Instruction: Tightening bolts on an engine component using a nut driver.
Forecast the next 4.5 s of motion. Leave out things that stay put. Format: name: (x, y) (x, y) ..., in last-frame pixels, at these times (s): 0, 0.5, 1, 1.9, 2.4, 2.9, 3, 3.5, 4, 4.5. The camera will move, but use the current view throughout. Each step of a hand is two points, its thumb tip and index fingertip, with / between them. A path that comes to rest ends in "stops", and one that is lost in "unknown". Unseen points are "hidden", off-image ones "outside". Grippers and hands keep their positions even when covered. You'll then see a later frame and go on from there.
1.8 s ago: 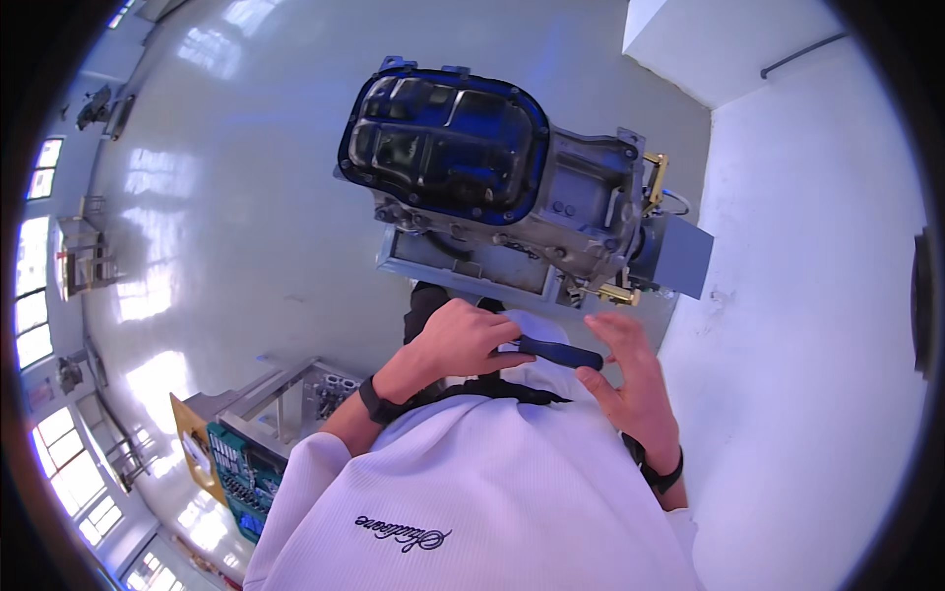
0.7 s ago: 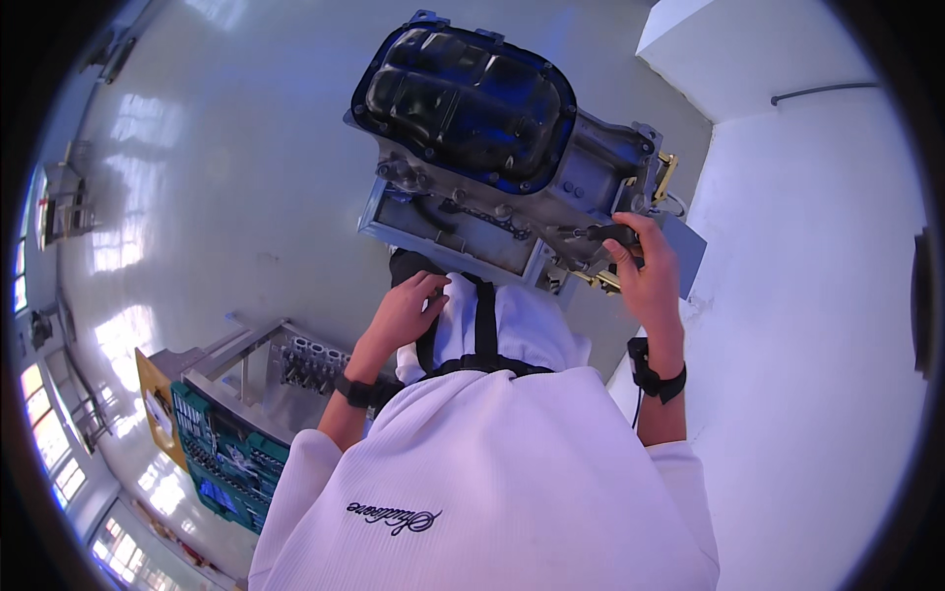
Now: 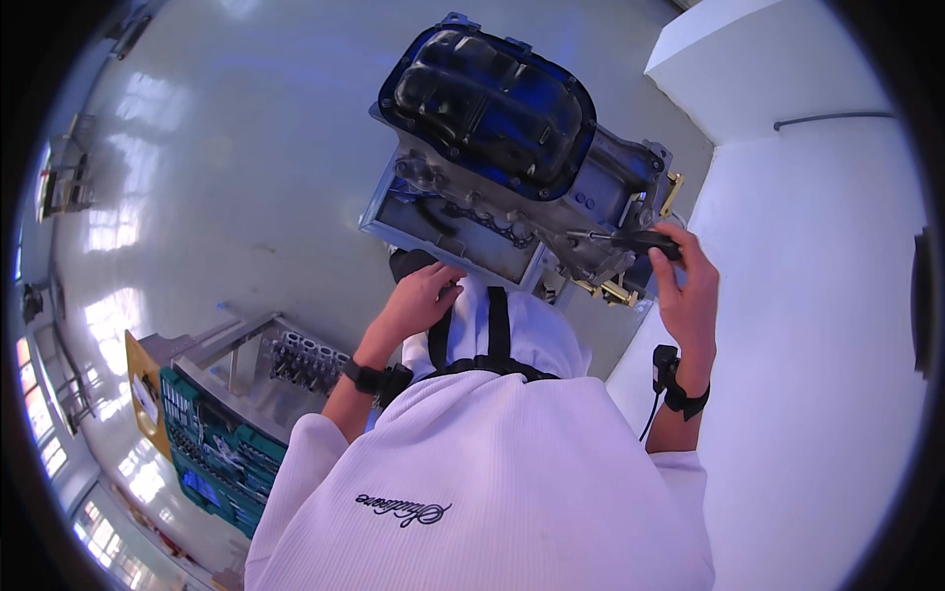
black-handled nut driver: (632, 239) (603, 182) (572, 166) (599, 197) (590, 184) (566, 189) (562, 182) (551, 163) (534, 153) (506, 158)
left hand: (459, 293)/(464, 278) (456, 267)/(462, 258) (448, 234)/(456, 225) (568, 230)/(606, 154) (536, 177)/(553, 156) (566, 214)/(581, 181) (557, 213)/(573, 185) (542, 204)/(553, 178) (518, 182)/(525, 153) (488, 177)/(492, 153)
right hand: (653, 254)/(655, 231) (638, 196)/(643, 165) (593, 168)/(613, 146) (603, 232)/(629, 203) (585, 184)/(608, 180) (565, 168)/(604, 199) (550, 145)/(594, 167) (539, 149)/(577, 144) (520, 149)/(568, 162) (514, 180)/(529, 135)

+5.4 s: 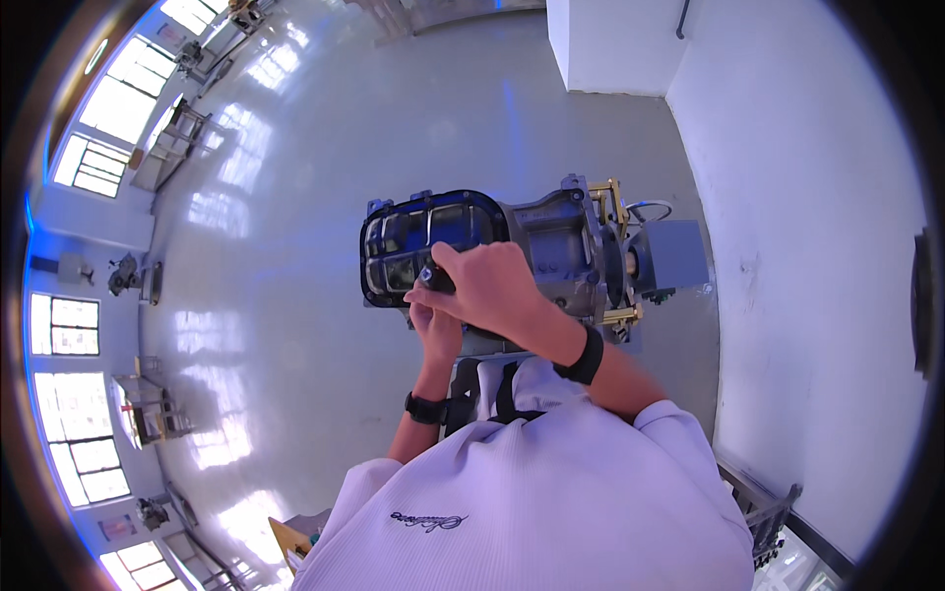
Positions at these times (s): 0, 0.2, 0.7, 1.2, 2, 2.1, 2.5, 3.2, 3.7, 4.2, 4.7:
black-handled nut driver: (434, 278) (440, 286) (443, 270) (425, 276) (453, 267) (451, 272) (462, 298) (487, 289) (484, 291) (448, 292) (486, 287)
left hand: (439, 285)/(447, 274) (446, 279)/(452, 266) (443, 282)/(450, 267) (439, 288)/(443, 274) (449, 284)/(462, 262) (442, 294)/(466, 268) (459, 292)/(470, 275) (498, 314)/(492, 284) (503, 301)/(514, 295) (424, 275)/(424, 261) (433, 280)/(433, 271)
right hand: (430, 295)/(453, 266) (441, 312)/(449, 281) (431, 291)/(439, 263) (418, 302)/(438, 274) (452, 283)/(428, 264) (453, 295)/(432, 278) (444, 301)/(447, 284) (479, 255)/(483, 265) (450, 282)/(459, 294) (457, 272)/(470, 258) (492, 267)/(508, 270)

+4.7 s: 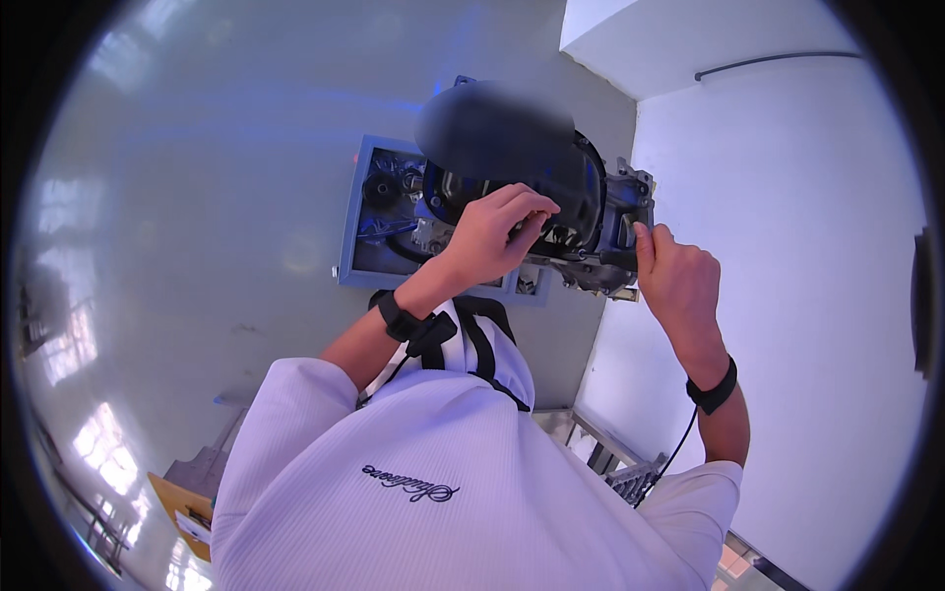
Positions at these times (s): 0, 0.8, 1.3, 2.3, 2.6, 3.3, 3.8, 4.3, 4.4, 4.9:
left hand: (536, 219)/(551, 211) (487, 193)/(498, 187) (487, 199)/(497, 191) (484, 202)/(495, 196) (481, 201)/(491, 195) (480, 207)/(488, 202) (474, 204)/(483, 198) stops
right hand: (632, 244)/(660, 261) (632, 287)/(653, 268) (637, 285)/(646, 257) (631, 271)/(657, 264) (629, 243)/(652, 253) (673, 244)/(649, 278) (648, 256)/(640, 273) (673, 248)/(645, 265) (663, 239)/(634, 256) (640, 235)/(624, 272)

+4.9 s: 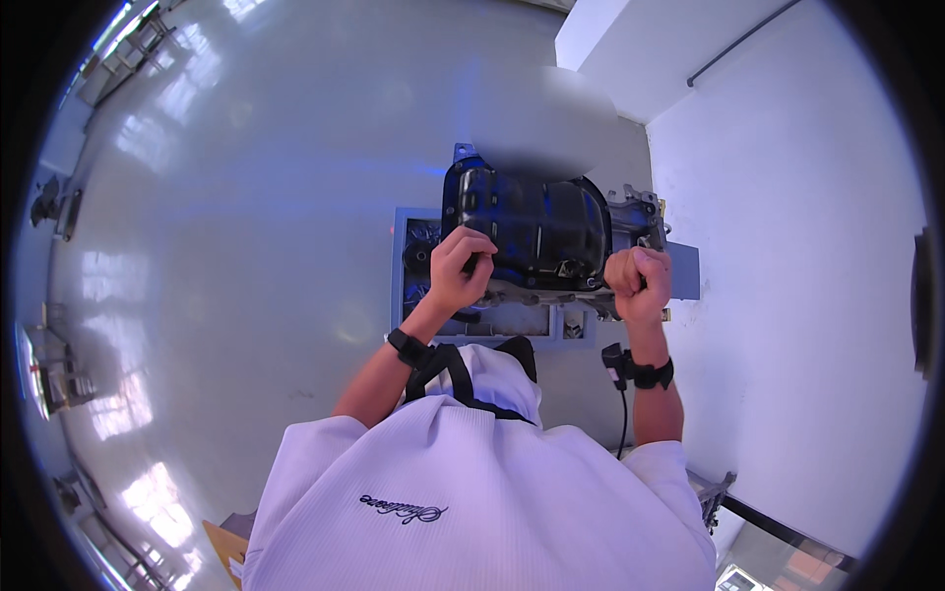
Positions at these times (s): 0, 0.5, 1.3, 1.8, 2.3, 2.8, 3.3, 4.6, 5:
left hand: (482, 253)/(491, 250) (481, 255)/(487, 251) (478, 255)/(486, 254) (478, 252)/(484, 249) (470, 254)/(478, 251) (465, 252)/(475, 249) (465, 249)/(472, 247) (483, 255)/(489, 249) (486, 259)/(491, 254)
right hand: (636, 248)/(630, 287) (620, 260)/(629, 285) (628, 262)/(632, 285) (644, 248)/(621, 273) (607, 246)/(615, 284) (602, 258)/(605, 279) (631, 240)/(606, 267) (636, 248)/(635, 280) (645, 247)/(642, 270)

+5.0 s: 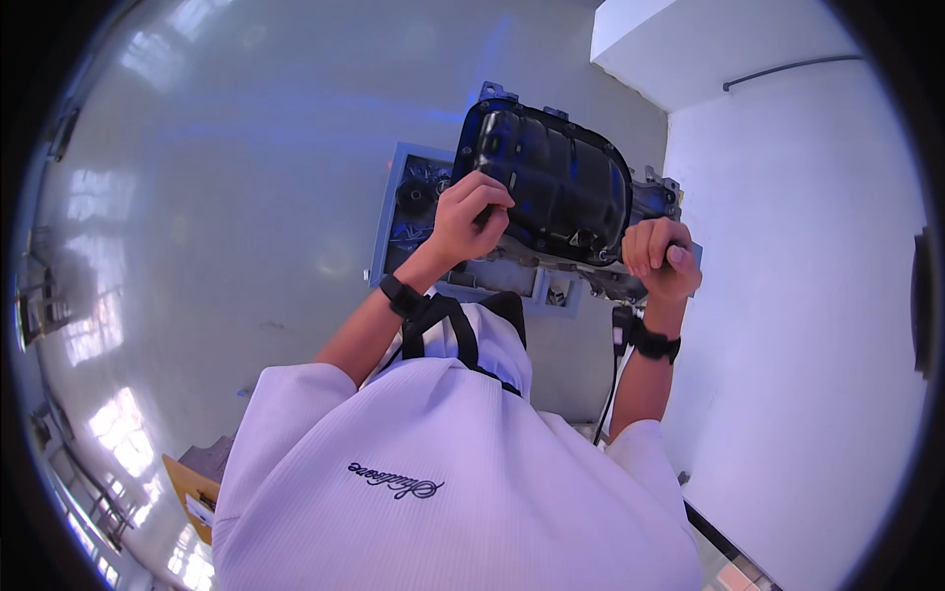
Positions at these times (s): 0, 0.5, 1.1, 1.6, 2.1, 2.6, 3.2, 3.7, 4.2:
black-handled nut driver: (644, 260) (637, 269) (633, 261) (692, 268) (623, 272) (668, 274) (675, 282) (675, 261) (671, 267)
right hand: (676, 239)/(665, 260) (695, 248)/(668, 269) (681, 239)/(665, 272) (766, 267)/(739, 291) (693, 249)/(663, 277) (716, 251)/(693, 278) (724, 267)/(699, 289) (728, 267)/(697, 257) (666, 260)/(686, 260)

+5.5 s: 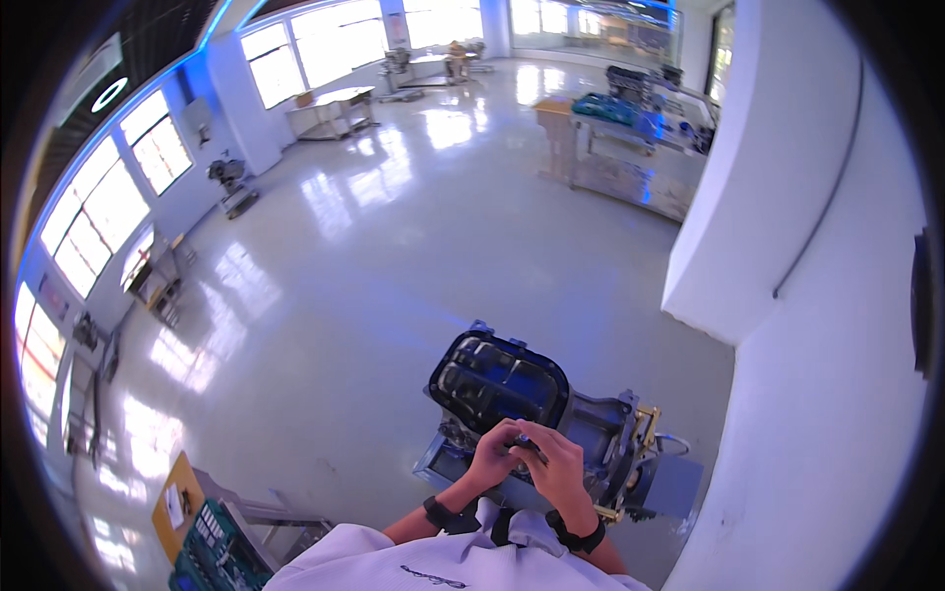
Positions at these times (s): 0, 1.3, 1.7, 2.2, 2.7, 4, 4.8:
black-handled nut driver: (526, 445) (537, 427) (535, 425) (541, 434) (540, 432) (538, 430) (539, 424)
left hand: (529, 452)/(531, 436) (544, 445)/(544, 425) (535, 435)/(535, 419) (543, 444)/(545, 428) (548, 452)/(552, 430) (538, 449)/(538, 427) (537, 439)/(541, 425)
right hand: (520, 452)/(520, 427) (529, 440)/(546, 415) (541, 436)/(550, 420) (535, 438)/(550, 417) (534, 438)/(558, 415) (529, 438)/(545, 421) (534, 430)/(547, 415)

